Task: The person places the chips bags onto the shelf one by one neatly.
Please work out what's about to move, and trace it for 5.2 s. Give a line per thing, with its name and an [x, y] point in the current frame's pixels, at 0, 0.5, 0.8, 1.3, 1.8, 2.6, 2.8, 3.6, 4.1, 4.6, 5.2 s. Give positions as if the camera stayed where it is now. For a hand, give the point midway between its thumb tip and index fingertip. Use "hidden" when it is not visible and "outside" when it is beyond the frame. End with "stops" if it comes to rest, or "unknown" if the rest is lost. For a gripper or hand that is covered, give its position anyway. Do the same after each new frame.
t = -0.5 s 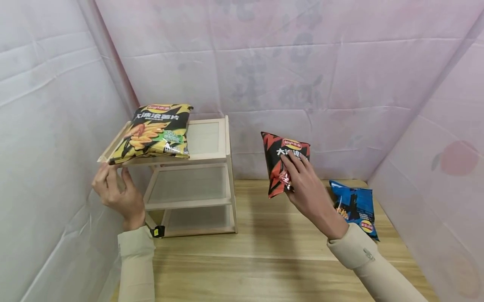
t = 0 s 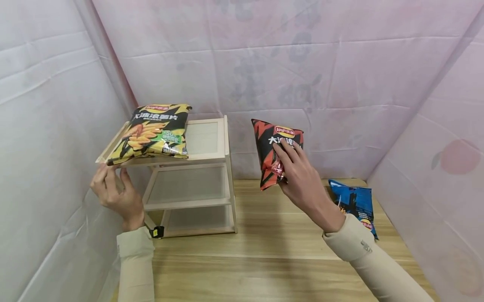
red chips bag: [278, 154] [277, 147] [275, 145] [271, 141] [265, 134] [243, 124] [237, 122] [218, 122] [210, 122] stops
left hand: [119, 165] [119, 165] [119, 165] [118, 165] [119, 165] [118, 165] [119, 165] [119, 165] [119, 165] [122, 166] [129, 168]
right hand: [287, 162] [284, 156] [283, 154] [280, 149] [273, 142] [248, 129] [242, 127] [214, 130] [207, 127] [205, 128] [204, 122]

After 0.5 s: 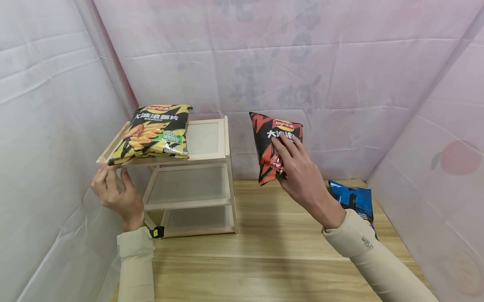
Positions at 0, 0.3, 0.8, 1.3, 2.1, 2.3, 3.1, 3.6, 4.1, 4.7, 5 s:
red chips bag: [277, 148] [276, 146] [272, 141] [266, 135] [243, 124] [237, 122] [218, 123] [211, 122] stops
left hand: [120, 165] [120, 165] [119, 165] [120, 165] [119, 165] [120, 165] [120, 165] [120, 165] [123, 166] [129, 168] [139, 168]
right hand: [284, 157] [283, 155] [281, 149] [273, 143] [249, 130] [243, 128] [215, 130] [208, 127] stops

